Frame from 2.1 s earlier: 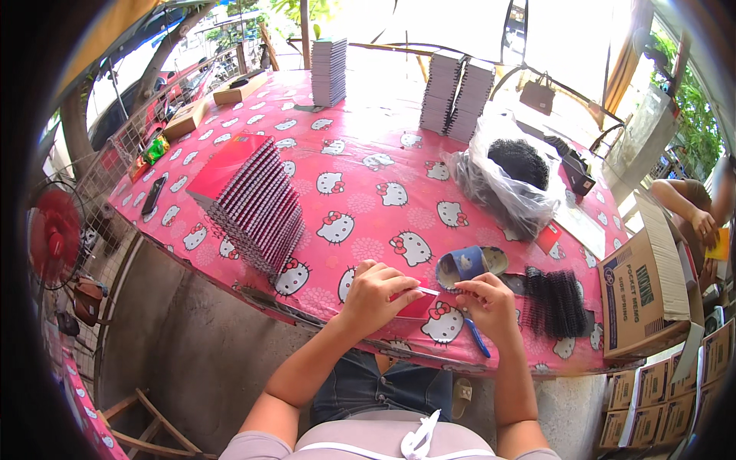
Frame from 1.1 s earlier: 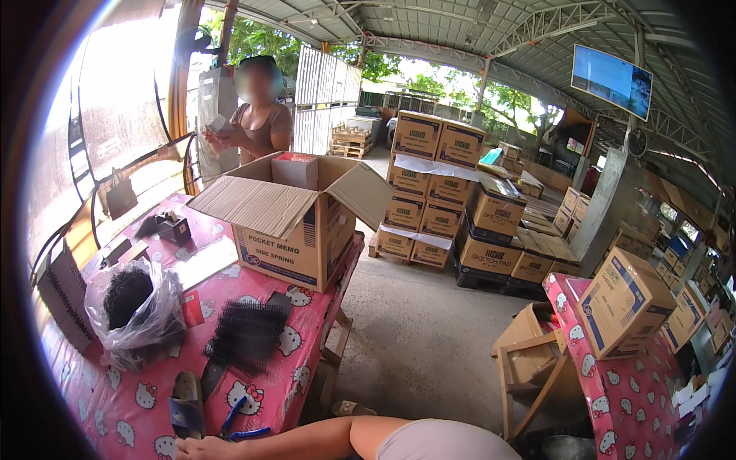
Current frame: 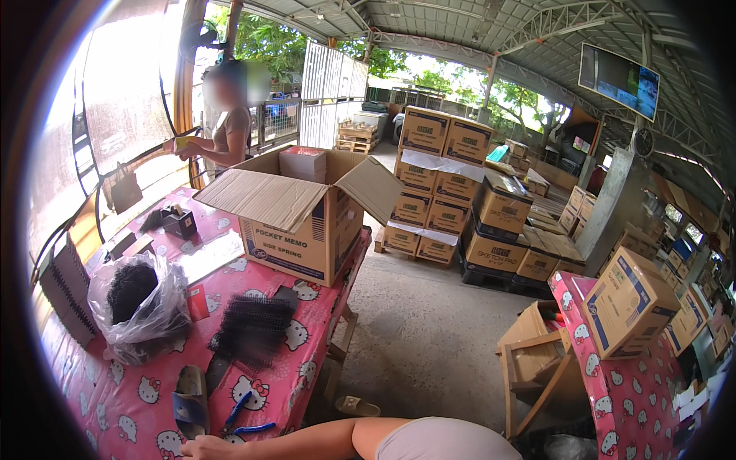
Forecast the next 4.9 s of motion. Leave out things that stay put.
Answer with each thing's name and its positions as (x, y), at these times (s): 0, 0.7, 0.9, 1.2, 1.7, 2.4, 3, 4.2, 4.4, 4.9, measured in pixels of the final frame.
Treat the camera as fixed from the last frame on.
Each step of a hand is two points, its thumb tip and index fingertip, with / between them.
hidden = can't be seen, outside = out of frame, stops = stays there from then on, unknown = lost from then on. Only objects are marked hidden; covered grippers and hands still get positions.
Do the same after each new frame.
blue slipper: (191, 401) (197, 401) (180, 389) (187, 425) (175, 413) (169, 410) stops
blue-handled pliers: (239, 420) (239, 420) (239, 420) (239, 420) (239, 420) (239, 420) outside hidden hidden hidden
black spiral coil: hidden hidden (210, 447) (205, 452) (200, 459) outside outside hidden hidden hidden
right hand: outside (207, 387)/(183, 374) (205, 386)/(183, 374) (203, 418)/(190, 414) (190, 427)/(172, 422) (255, 416)/(232, 385) outside (205, 437)/(201, 424) (198, 448)/(189, 429) (203, 437)/(191, 412)

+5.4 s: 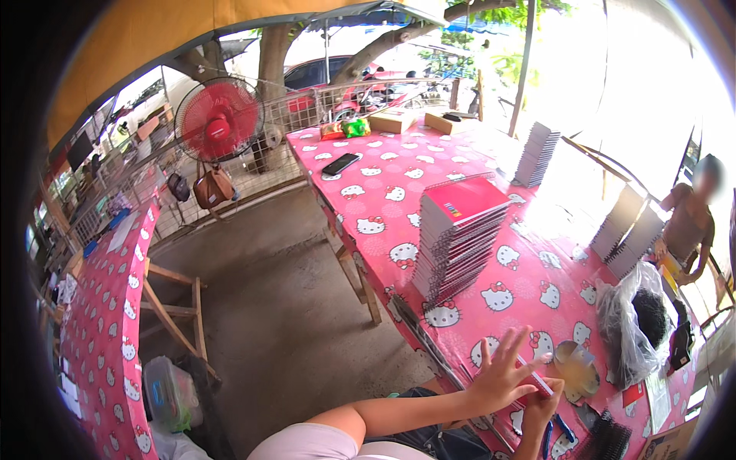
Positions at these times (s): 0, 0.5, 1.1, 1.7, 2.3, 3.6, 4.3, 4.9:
blue slipper: (575, 368) (575, 368) (575, 368) (575, 368) (575, 368) (574, 392) (578, 364) (580, 370)
pink spiral notebook: (529, 379) (500, 370) (501, 367) (500, 366) (501, 365) (497, 366) (517, 381) (538, 360)
black spiral coil: hidden hidden (551, 396) (551, 395) (551, 391) (539, 391) (536, 381) (559, 362)
left hand: (529, 377)/(545, 353) (543, 388)/(543, 381) (541, 389)/(540, 383) (542, 390)/(543, 383) (539, 390)/(544, 382) (532, 395)/(536, 380) (513, 360)/(522, 344) (531, 391)/(537, 384)
right hand: (530, 384)/(542, 384) (600, 432)/(607, 433) (547, 398)/(553, 391) (545, 402)/(545, 393) (546, 389)/(552, 389) (572, 393)/(580, 380) (561, 374)/(570, 359) (548, 431)/(568, 420)

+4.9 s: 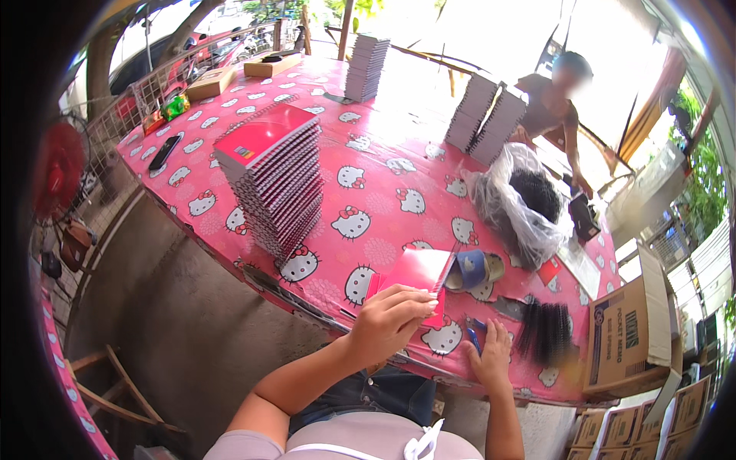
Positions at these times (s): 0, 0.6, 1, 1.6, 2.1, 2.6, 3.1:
blue-handled pliers: (474, 333) (446, 335) (442, 334) (491, 346) stops
pink spiral notebook: (416, 279) (415, 293) (415, 293) (418, 290) (271, 132) (263, 128) (263, 128)
black spiral coil: (444, 274) (432, 296) (431, 295) hidden hidden hidden hidden
left hand: (427, 313)/(429, 306) (416, 317)/(417, 307) (416, 317)/(418, 307) (421, 301)/(425, 290) (206, 127)/(234, 122) (73, 281)/(196, 110) outside
right hand: (475, 336)/(491, 320) (437, 349)/(451, 321) (437, 347)/(441, 328) (466, 324)/(475, 297) (306, 111)/(320, 100) (426, 228)/(440, 208) (445, 300)/(456, 291)

